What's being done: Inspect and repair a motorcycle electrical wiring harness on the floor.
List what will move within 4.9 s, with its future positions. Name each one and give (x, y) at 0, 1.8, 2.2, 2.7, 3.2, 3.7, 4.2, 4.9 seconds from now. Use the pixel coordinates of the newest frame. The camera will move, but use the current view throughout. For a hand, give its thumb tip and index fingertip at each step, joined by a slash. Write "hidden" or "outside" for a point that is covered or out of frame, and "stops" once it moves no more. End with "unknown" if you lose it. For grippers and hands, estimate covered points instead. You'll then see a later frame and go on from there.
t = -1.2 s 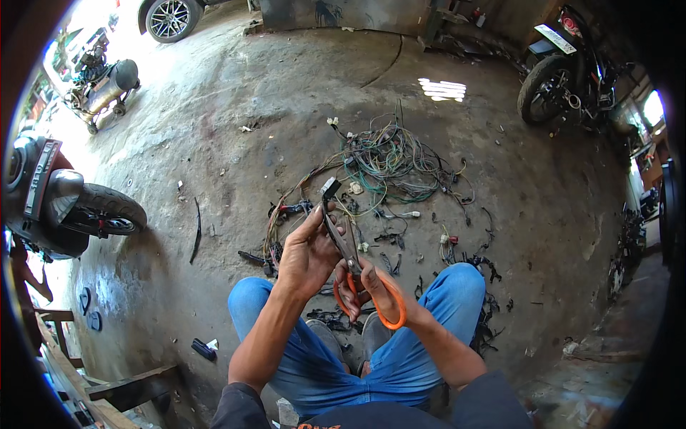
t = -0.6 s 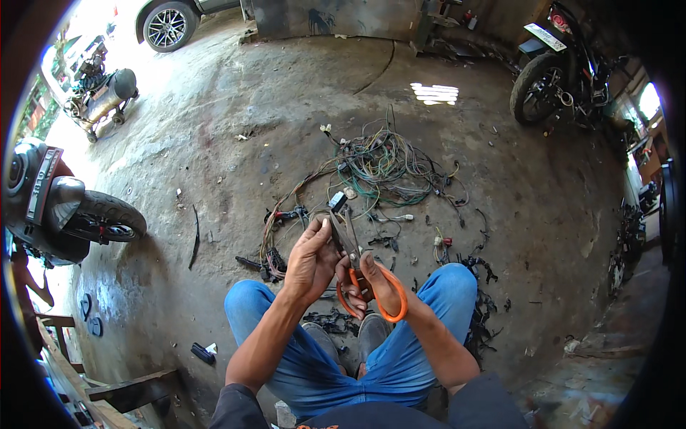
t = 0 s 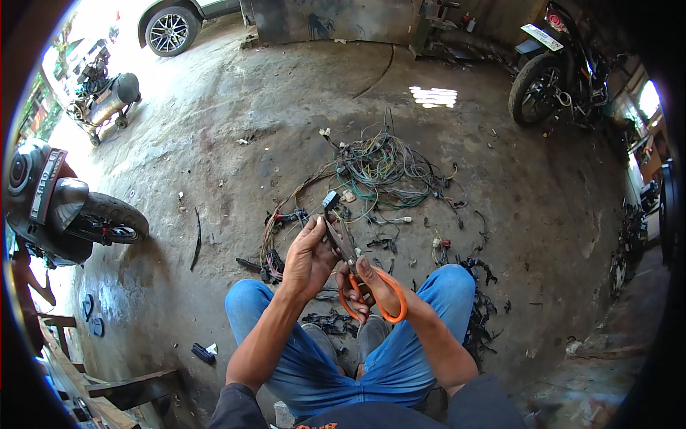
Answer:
orange-handled scissors: (358, 271) (370, 254) (378, 245) (382, 280) (377, 291) stops
multicolored wiring harness with connectors: (325, 219) (318, 216) (341, 226) (345, 237) (328, 222) (336, 231) (341, 236) (345, 232)
black wire wrap sleeve: (327, 226) hidden hidden hidden (339, 234) (339, 244) hidden hidden
left hand: (317, 220)/(327, 216) (317, 216)/(322, 216) (346, 227)/(350, 222) (355, 233)/(363, 235) (324, 217)/(331, 215) (342, 232)/(341, 242) (340, 240)/(341, 249) (343, 240)/(342, 248)
right hand: (366, 256)/(341, 287) (370, 243)/(350, 269) (370, 247)/(386, 238) (380, 265)/(389, 257) (345, 250)/(344, 248) (352, 237)/(348, 243) (350, 241)/(353, 242) (354, 237)/(352, 240)

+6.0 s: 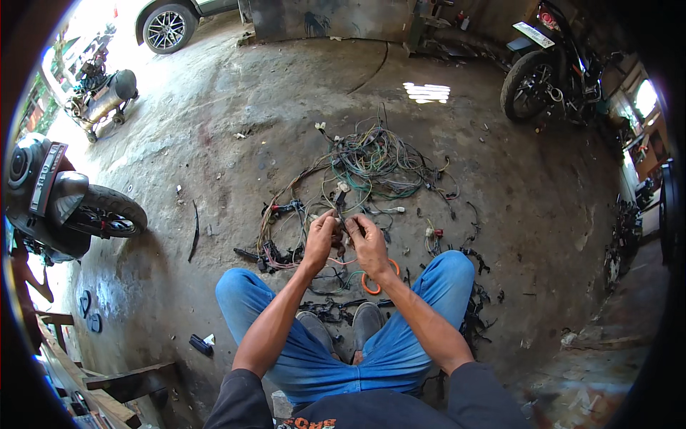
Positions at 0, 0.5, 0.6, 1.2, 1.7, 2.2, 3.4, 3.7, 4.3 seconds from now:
multicolored wiring harness with connectors: (340, 219) (332, 222) (332, 223) (338, 221) (336, 221) (353, 222) stops
left hand: (333, 218)/(336, 225) (333, 223)/(325, 225) (330, 224)/(322, 226) (331, 213)/(333, 222) (338, 217)/(333, 217) (356, 231)/(355, 223) (353, 230)/(356, 225) (349, 225)/(352, 227) (352, 224)/(356, 230)
right hand: (348, 221)/(345, 225) (342, 228)/(347, 227) (340, 231)/(345, 228) (347, 225)/(345, 234) (340, 226)/(343, 231) (359, 210)/(358, 218) (368, 205)/(358, 207) (368, 207)/(357, 209) (374, 206)/(360, 212)

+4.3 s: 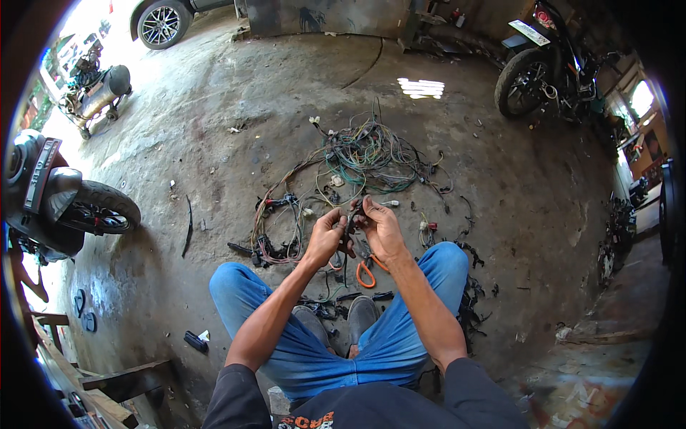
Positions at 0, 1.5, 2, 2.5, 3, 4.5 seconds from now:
multicolored wiring harness with connectors: (349, 219) (337, 218) (334, 215) (333, 214) (336, 214) (339, 213)
left hand: (346, 217)/(351, 223) (334, 213)/(338, 216) (339, 211)/(333, 218) (334, 208)/(331, 218) (338, 216)/(337, 217) (343, 209)/(344, 206)
right hand: (369, 199)/(355, 204) (343, 219)/(347, 219) (339, 222)/(346, 223) (341, 221)/(349, 222) (343, 216)/(349, 213) (347, 216)/(347, 211)

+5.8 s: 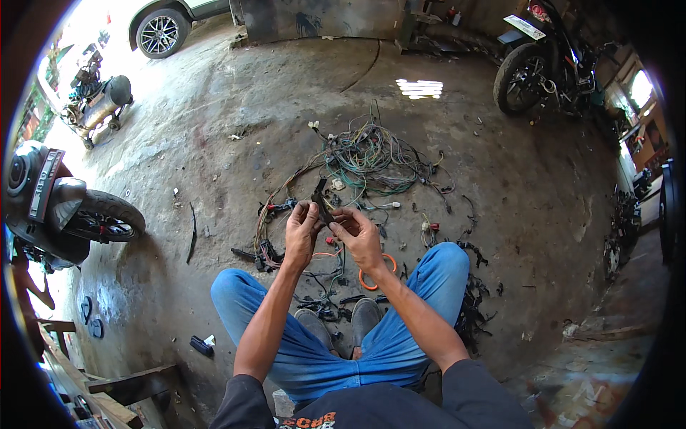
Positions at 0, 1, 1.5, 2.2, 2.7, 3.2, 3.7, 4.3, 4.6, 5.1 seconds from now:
multicolored wiring harness with connectors: (324, 212) (333, 212) (333, 214) (331, 215) (335, 216) (333, 215) (334, 213) (334, 214) (338, 215) (332, 213)
black wire wrap sleeve: (324, 211) (330, 200) (328, 200) (327, 199) (331, 200) (329, 198) (332, 197) (335, 198) (339, 201) (332, 197)
left hand: (313, 205)/(317, 207) (331, 218)/(330, 212) (335, 221)/(326, 209) (330, 219)/(314, 212) (334, 225)/(321, 218) (331, 223)/(318, 216) (332, 221)/(317, 215) (333, 224)/(318, 217) (336, 227)/(323, 217) (328, 222)/(316, 212)

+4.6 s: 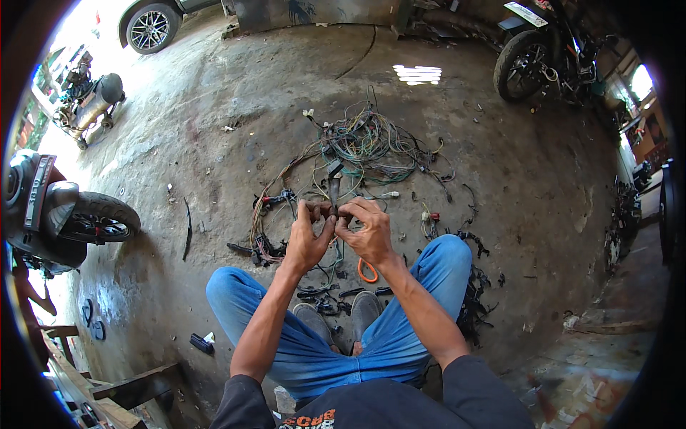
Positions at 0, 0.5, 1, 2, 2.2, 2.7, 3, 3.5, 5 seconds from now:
left hand: (331, 220)/(318, 210) (323, 215)/(310, 205) (327, 218)/(315, 208) (326, 221)/(312, 209) (329, 226)/(317, 213) (329, 221)/(318, 203) (331, 220)/(321, 215) (333, 225)/(328, 219) (318, 229)/(320, 232)

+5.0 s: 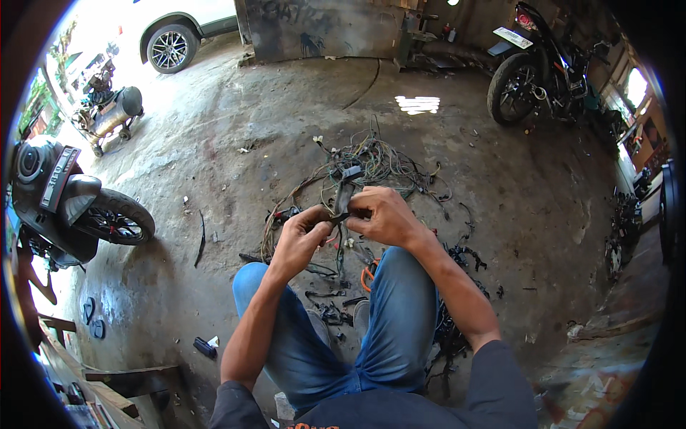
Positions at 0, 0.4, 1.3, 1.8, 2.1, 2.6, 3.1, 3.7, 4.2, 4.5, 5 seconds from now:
multicolored wiring harness with connectors: (340, 216) (316, 218) (317, 208) (322, 207) (319, 209) (304, 209) (317, 221) (297, 215) (254, 207) (314, 168) (367, 194)
black wire wrap sleeve: (342, 203) (318, 203) (321, 209) (327, 207) (326, 208) (313, 209) (348, 212) (375, 185) (474, 221) hidden hidden
left hand: (326, 225)/(328, 229) (312, 230)/(313, 231) (299, 217)/(299, 222) (320, 215)/(312, 221) (319, 206)/(316, 208) (294, 195)/(304, 202) (315, 207)/(321, 216) (291, 197)/(295, 221) (245, 193)/(261, 194) (307, 156)/(318, 169) (302, 224)/(292, 227)
right hand: (349, 222)/(348, 209) (322, 229)/(323, 211) (324, 213)/(325, 201) (327, 211)/(329, 207) (327, 211)/(331, 210) (331, 201)/(328, 197) (359, 185)/(354, 185) (381, 177)/(378, 178) (508, 209)/(523, 200) (361, 202)/(365, 174) (364, 186)/(356, 192)

